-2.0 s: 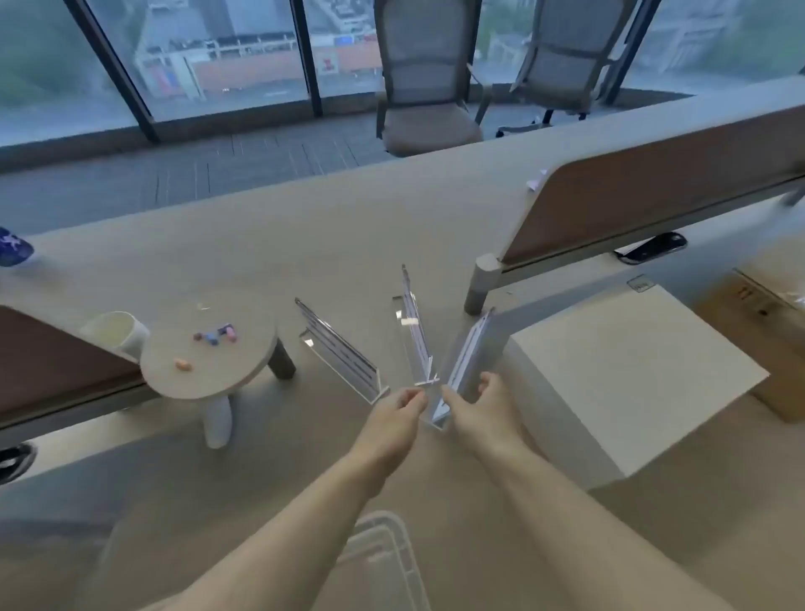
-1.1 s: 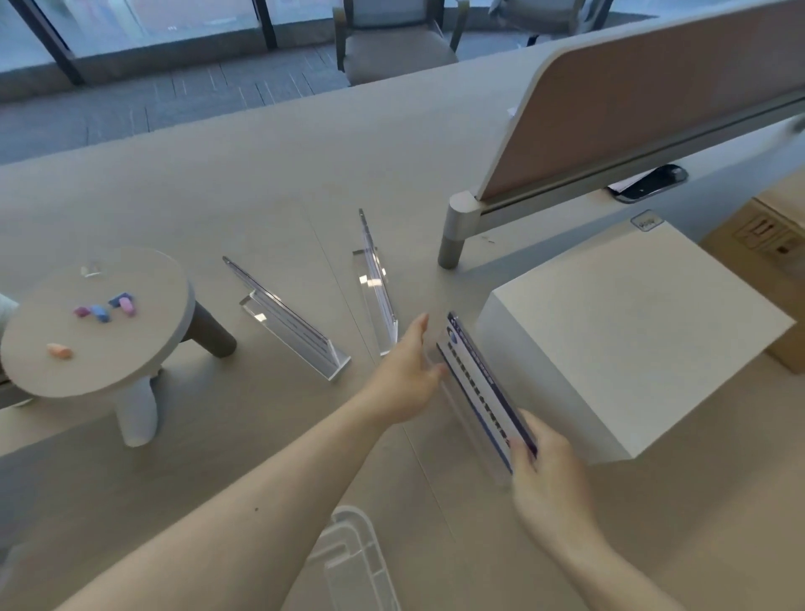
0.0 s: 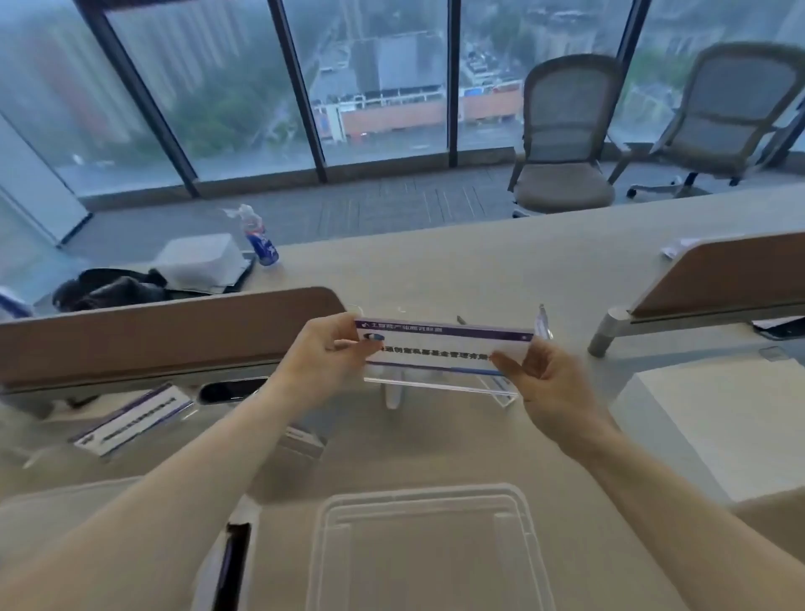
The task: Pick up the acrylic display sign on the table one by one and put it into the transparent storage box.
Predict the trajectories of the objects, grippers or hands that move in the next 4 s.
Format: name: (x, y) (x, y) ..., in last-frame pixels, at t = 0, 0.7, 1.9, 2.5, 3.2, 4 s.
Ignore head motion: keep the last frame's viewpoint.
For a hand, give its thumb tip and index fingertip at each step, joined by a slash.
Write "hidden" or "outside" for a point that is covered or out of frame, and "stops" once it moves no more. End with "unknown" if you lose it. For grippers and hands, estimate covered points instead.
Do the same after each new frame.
acrylic sign with purple-and-white name card: (440, 355) outside (35, 575) (37, 571) (31, 597) (31, 597)
left hand: (377, 347)/(388, 341) outside outside outside (171, 381)/(183, 373) (533, 333)/(532, 331)
right hand: (494, 357)/(490, 347) outside outside (35, 604)/(53, 600) (238, 406)/(243, 404) (567, 372)/(583, 365)

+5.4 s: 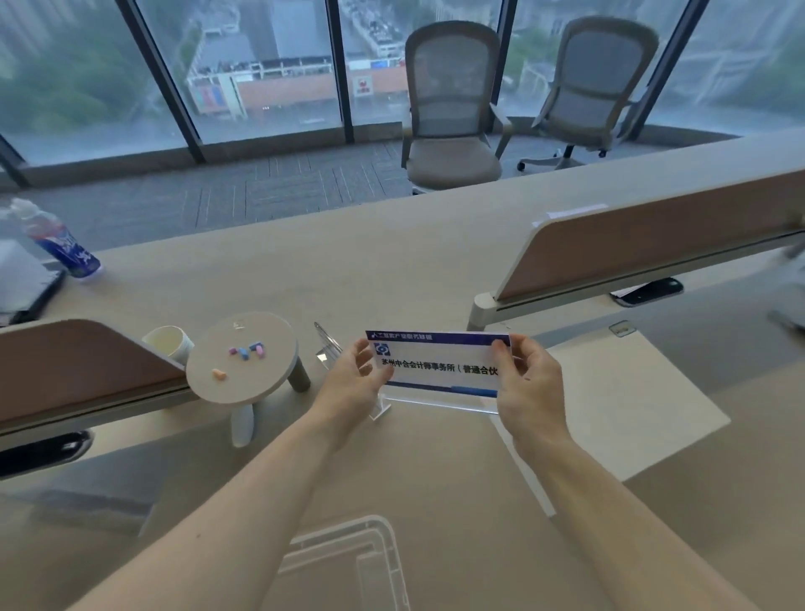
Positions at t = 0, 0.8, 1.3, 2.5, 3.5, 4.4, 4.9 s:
acrylic sign with purple-and-white name card: (436, 368) outside outside outside hidden hidden hidden
acrylic sign with purple-and-white name card: (331, 349) (331, 349) (331, 349) (331, 349) (331, 349) (331, 349) (343, 373)
left hand: (390, 367)/(382, 341) outside outside outside outside (223, 398)/(244, 397) (313, 391)/(311, 383)
right hand: (502, 338)/(487, 341) outside outside outside outside (298, 446)/(308, 436) (362, 401)/(380, 386)

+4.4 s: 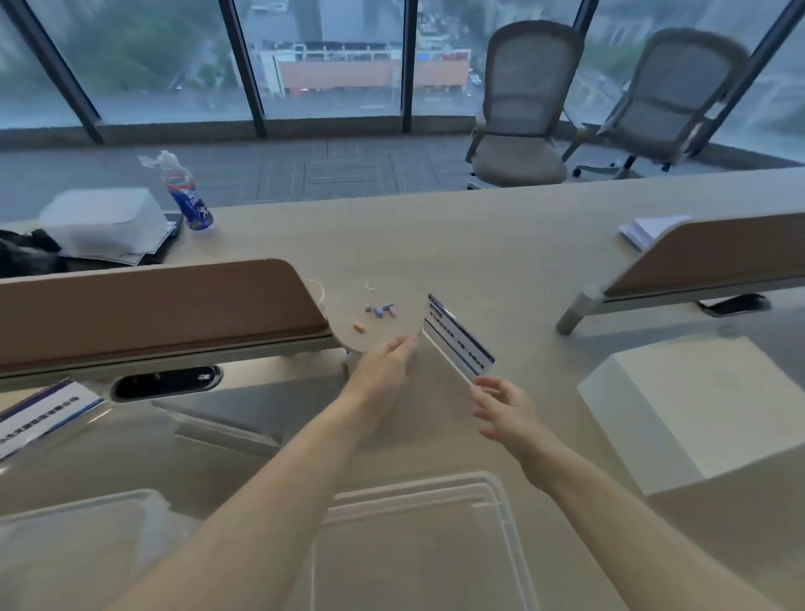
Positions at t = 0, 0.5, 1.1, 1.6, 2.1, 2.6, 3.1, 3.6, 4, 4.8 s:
acrylic sign with purple-and-white name card: (457, 340) (457, 343) (488, 377) (497, 362) (311, 341) outside outside outside outside outside
left hand: (414, 340)/(427, 342) (441, 353)/(431, 347) (466, 354)/(447, 331) (461, 342)/(467, 343) (207, 340)/(219, 328) outside outside outside outside outside
right hand: (472, 391)/(473, 385) (480, 368)/(494, 357) (543, 381)/(539, 392) (567, 357)/(561, 359) (422, 317)/(408, 326) outside outside outside outside outside

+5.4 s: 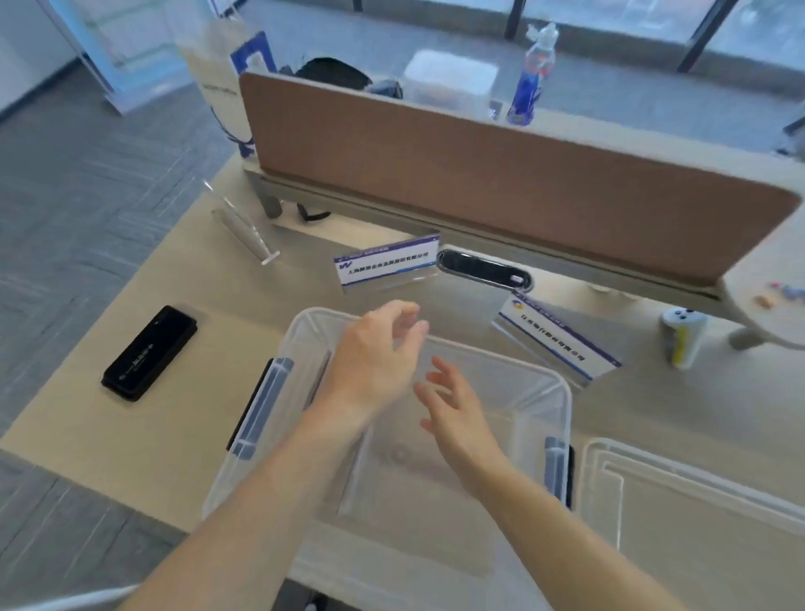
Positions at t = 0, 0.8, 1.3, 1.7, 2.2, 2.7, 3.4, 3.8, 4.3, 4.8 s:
acrylic sign with yellow-and-blue logo card: (555, 339) (553, 342) (565, 297) (586, 250) (552, 393) (407, 455) (414, 437) (406, 439) (405, 439) (400, 449)
left hand: (422, 322)/(418, 305) (524, 313)/(515, 290) (522, 262)/(526, 257) (509, 208)/(513, 192) (516, 394)/(546, 383) (394, 449)/(413, 435) (407, 437)/(408, 423) (398, 438)/(397, 422) (396, 439)/(395, 433) (355, 282)/(360, 294)
right hand: (417, 382)/(429, 357) (590, 370)/(603, 364) (631, 310)/(631, 321) (704, 260)/(719, 269) (666, 389)/(647, 366) (440, 441)/(463, 406) (420, 451)/(424, 424) (410, 455)/(414, 427) (406, 456)/(413, 426) (455, 371)/(447, 350)

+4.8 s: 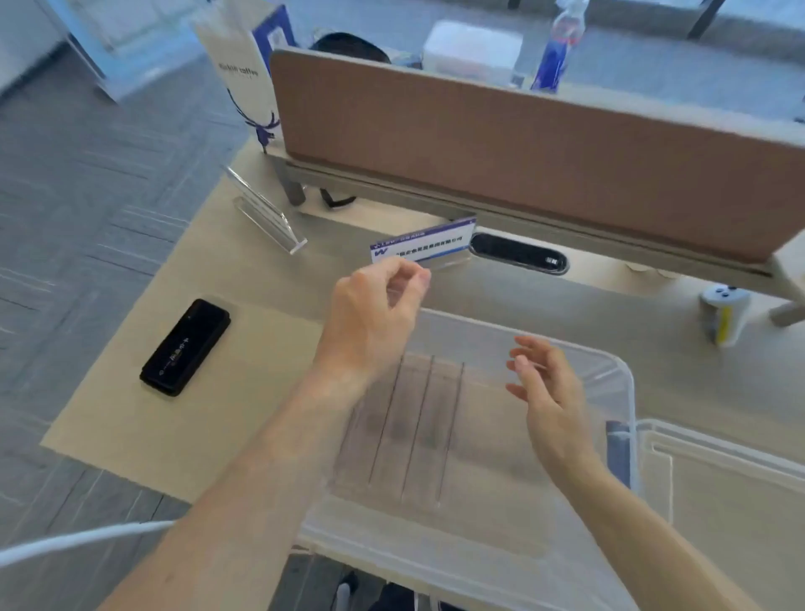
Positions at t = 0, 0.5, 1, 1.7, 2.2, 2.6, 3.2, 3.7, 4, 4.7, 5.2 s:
acrylic sign with W logo card: (425, 246) (425, 246) (419, 247) (434, 168) (569, 178) (649, 314) (508, 449) (492, 450) (483, 444) (479, 442) (481, 435)
left hand: (426, 270)/(426, 283) (387, 244)/(356, 236) (364, 251)/(369, 239) (369, 129)/(371, 122) (511, 152)/(518, 62) (621, 309)/(629, 298) (508, 427)/(520, 427) (505, 434)/(492, 419) (494, 429)/(480, 411) (488, 428)/(483, 436) (502, 375)/(486, 368)
right hand: (521, 358)/(512, 337) (489, 237)/(497, 236) (462, 246)/(472, 239) (499, 172)/(499, 185) (697, 164)/(704, 159) (750, 330)/(794, 286) (529, 444)/(542, 413) (506, 448)/(490, 441) (504, 449)/(492, 432) (496, 450)/(487, 428) (531, 417)/(530, 394)

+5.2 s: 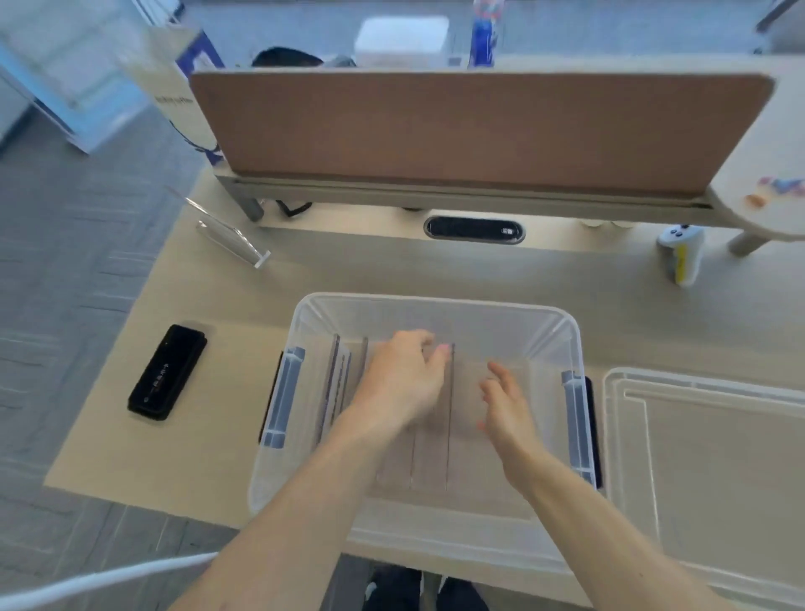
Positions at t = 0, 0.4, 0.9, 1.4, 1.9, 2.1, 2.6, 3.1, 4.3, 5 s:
acrylic sign with purple-and-white name card: (226, 233) (226, 233) (226, 233) (227, 235) (261, 246) (279, 250) (292, 179) (470, 227) (490, 423) (484, 419)
left hand: (444, 343)/(435, 340) (232, 193)/(232, 183) (101, 190)/(115, 203) (152, 190)/(158, 193) (194, 220)/(192, 212) (213, 229)/(214, 224) (192, 134)/(193, 131) (394, 196)/(399, 177) (493, 411)/(489, 414) (491, 401)/(480, 387)
right hand: (488, 381)/(489, 360) (403, 226)/(401, 211) (196, 217)/(214, 201) (229, 232)/(244, 218) (271, 230)/(269, 226) (291, 229)/(290, 226) (297, 146)/(296, 138) (550, 166)/(539, 157) (508, 426)/(528, 399) (501, 422)/(492, 408)

